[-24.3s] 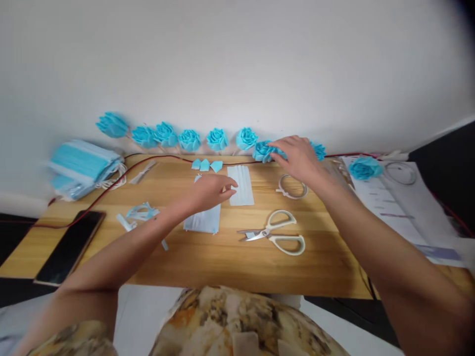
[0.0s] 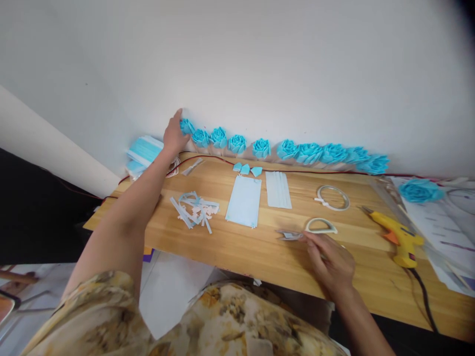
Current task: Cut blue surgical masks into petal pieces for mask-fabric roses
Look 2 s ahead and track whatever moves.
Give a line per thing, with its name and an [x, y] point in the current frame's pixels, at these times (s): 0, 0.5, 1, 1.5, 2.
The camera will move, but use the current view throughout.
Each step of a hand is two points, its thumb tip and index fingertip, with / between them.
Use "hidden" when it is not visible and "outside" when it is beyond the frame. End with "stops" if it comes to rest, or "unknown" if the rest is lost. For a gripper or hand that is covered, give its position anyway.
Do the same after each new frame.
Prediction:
left hand: [193, 133]/[181, 110] [175, 138]/[177, 133] [202, 150]/[198, 136] [184, 147]/[182, 138] unknown

